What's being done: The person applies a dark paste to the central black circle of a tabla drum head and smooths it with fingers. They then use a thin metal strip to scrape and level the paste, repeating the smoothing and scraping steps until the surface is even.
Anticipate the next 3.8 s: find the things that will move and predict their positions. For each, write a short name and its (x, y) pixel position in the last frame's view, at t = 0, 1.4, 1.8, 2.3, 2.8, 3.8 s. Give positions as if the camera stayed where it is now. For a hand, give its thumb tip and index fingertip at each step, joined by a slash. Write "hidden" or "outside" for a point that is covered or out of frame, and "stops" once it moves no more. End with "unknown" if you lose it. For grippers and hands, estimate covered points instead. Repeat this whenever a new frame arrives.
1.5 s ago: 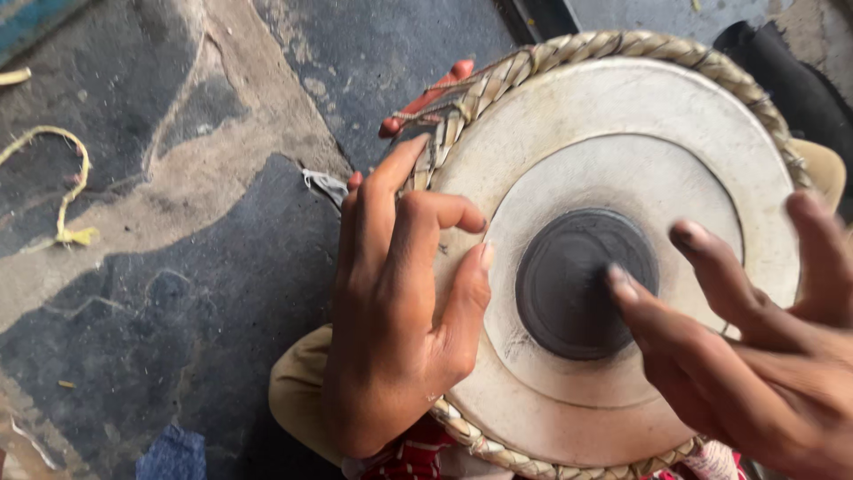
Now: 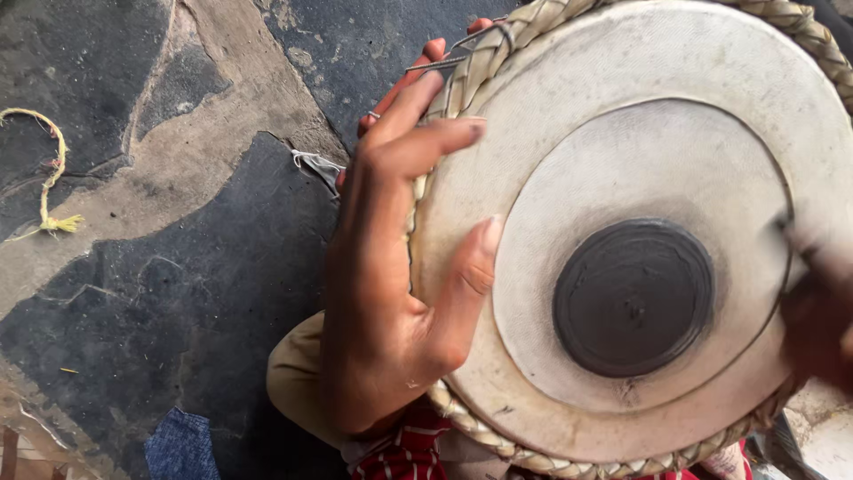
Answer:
tabla drum: (637, 240) (639, 240) (639, 240) (649, 227) (651, 220) (655, 217)
left hand: (486, 226)/(464, 147) (479, 221)/(454, 193) (474, 221)/(443, 181) (367, 173)/(318, 156) (494, 226)/(448, 134) (454, 210)/(408, 153)
right hand: (722, 307)/(761, 250) (616, 387)/(604, 294) (718, 359)/(734, 316) (767, 328)/(795, 292) (685, 351)/(664, 322) (761, 326)/(785, 279)

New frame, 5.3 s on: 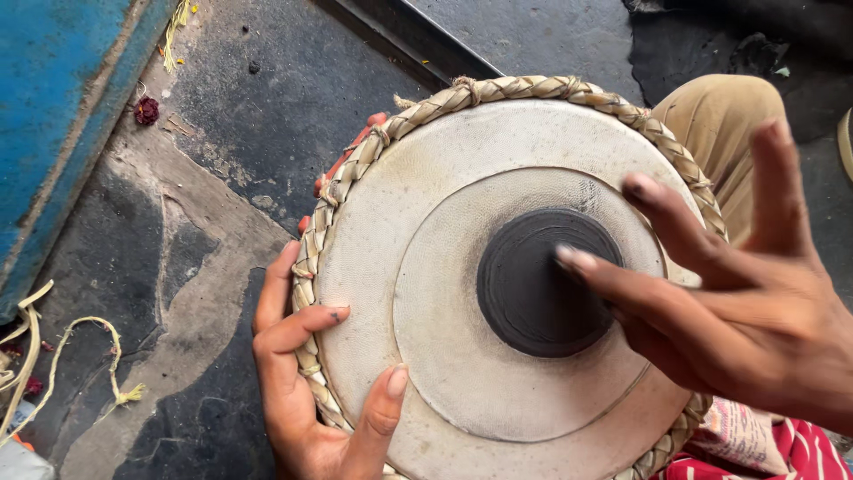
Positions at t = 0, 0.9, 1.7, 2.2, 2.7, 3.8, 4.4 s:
tabla drum: (513, 293) (514, 288) (511, 288) (511, 309) (515, 310) (520, 293) (494, 310)
left hand: (398, 359)/(338, 306) (394, 370)/(343, 315) (368, 381)/(309, 322) (397, 442)/(328, 382) (401, 439)/(338, 376) (404, 415)/(342, 349) (374, 386)/(293, 342)
right hand: (618, 291)/(576, 263) (616, 325)/(574, 309) (713, 423)/(652, 304) (620, 360)/(602, 286) (672, 339)/(774, 296) (687, 305)/(806, 238) (571, 242)/(623, 37)

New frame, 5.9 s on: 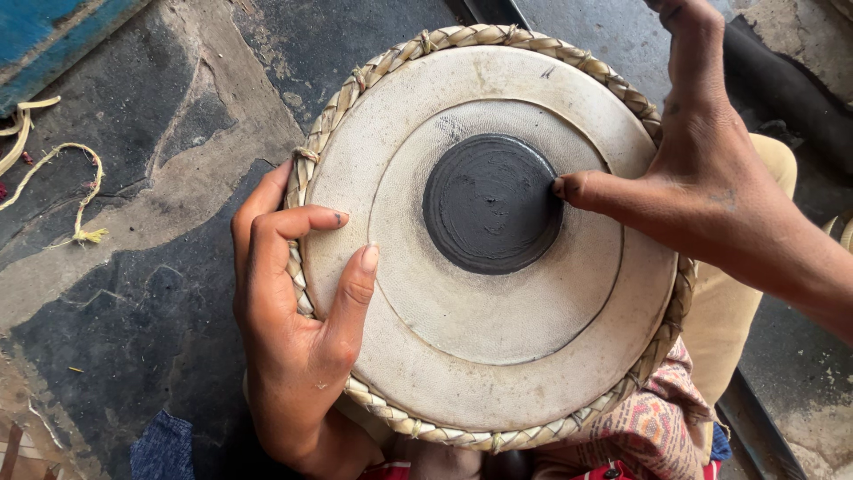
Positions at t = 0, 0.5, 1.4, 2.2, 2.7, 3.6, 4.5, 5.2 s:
left hand: (369, 252)/(334, 222) (369, 253)/(334, 224) (379, 257)/(322, 217) (404, 257)/(352, 190) (412, 255)/(362, 198) (407, 251)/(344, 201) (404, 252)/(352, 206) (400, 251)/(353, 209)
right hand: (564, 201)/outside (556, 195)/outside (709, 201)/(744, 132) (598, 230)/(575, 196) (554, 260)/(496, 231) (563, 256)/(524, 245) (546, 231)/(509, 203) (561, 240)/(516, 217)

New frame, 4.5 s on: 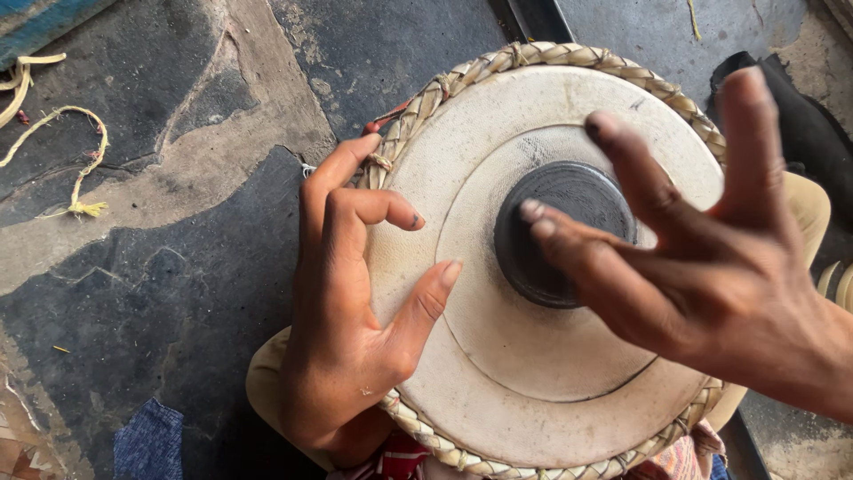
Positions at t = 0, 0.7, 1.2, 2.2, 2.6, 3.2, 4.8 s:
tabla drum: (549, 264) (553, 266) (544, 266) (510, 242) (516, 255) (506, 254) (547, 254)
black cloth: (800, 127) (800, 127) (800, 127) (800, 127) (788, 133) (772, 144) (849, 174)
left hand: (451, 266)/(406, 214) (447, 265)/(407, 218) (429, 252)/(389, 206) (399, 227)/(364, 184) (403, 244)/(375, 225) (394, 238)/(363, 234) outside/(737, 431)
right hand: (591, 255)/(558, 224) (602, 265)/(562, 238) (666, 401)/(683, 288) outside (841, 78)/outside (770, 166)/(786, 134) outside

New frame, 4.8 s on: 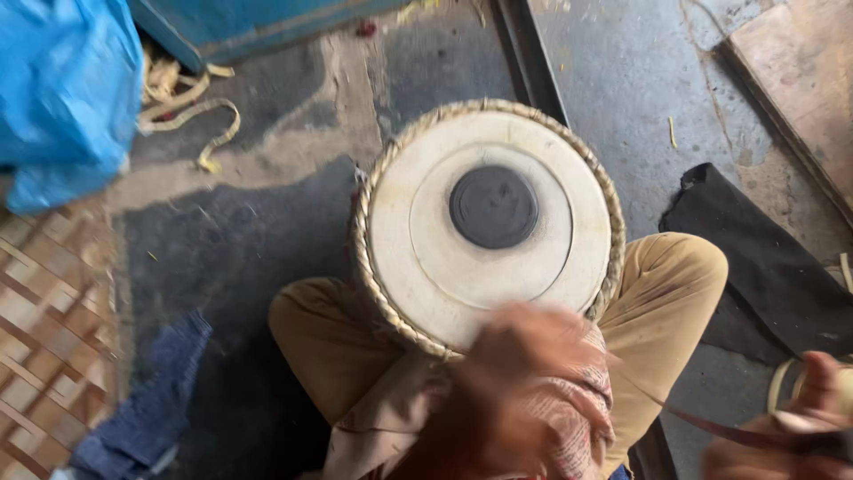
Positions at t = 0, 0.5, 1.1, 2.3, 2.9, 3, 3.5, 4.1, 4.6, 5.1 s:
thin metal strip: (693, 420) (849, 394) (818, 354) (605, 393) (537, 318) (533, 311) (561, 303) (498, 179) (498, 195) (498, 190)
left hand: (592, 412)/(576, 349) (737, 432)/(714, 422) (670, 388)/(640, 387) (523, 404)/(510, 409) (461, 345)/(465, 366) (459, 337)/(463, 359) (501, 300)/(515, 304) (418, 221)/(426, 189) (418, 233)/(427, 202) (416, 231)/(428, 196)
right hand: (825, 422)/(829, 405) outside/(814, 388) (787, 413)/(729, 313) (764, 295)/(767, 284) (751, 293)/(753, 292) (746, 288)/(766, 279) (607, 265)/(611, 259) (581, 226)/(574, 199) (578, 245)/(569, 217) (579, 245)/(571, 217)

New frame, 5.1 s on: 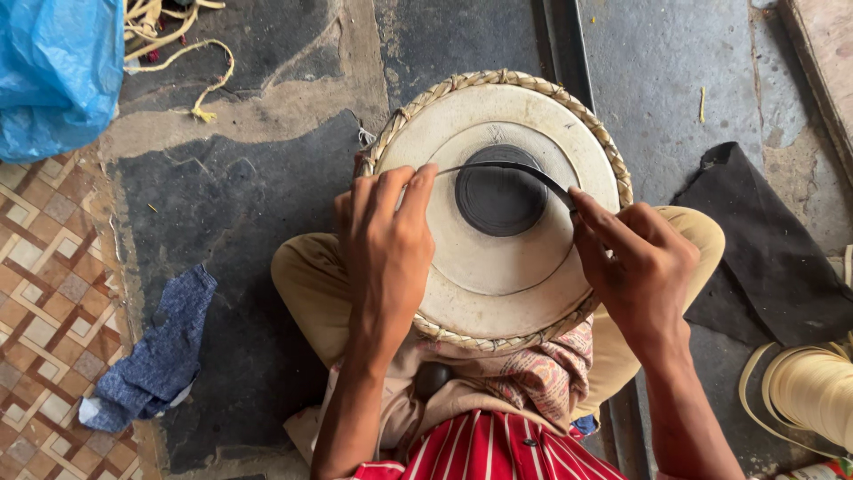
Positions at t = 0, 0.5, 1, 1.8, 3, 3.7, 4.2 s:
thin metal strip: (504, 164) (511, 170) (503, 181) (503, 200) (517, 195) (506, 167) (576, 186)
left hand: (415, 203)/(430, 168) (416, 214)/(430, 181) (412, 244)/(423, 204) (423, 273)/(438, 221) (438, 273)/(457, 224) (417, 232)/(439, 180) (452, 274)/(473, 230)
right hand: (580, 225)/(577, 197) (584, 226)/(579, 199) (576, 219)/(569, 198) (582, 227)/(563, 200) (597, 214)/(578, 188) (576, 222)/(564, 188) (629, 209)/(704, 158)

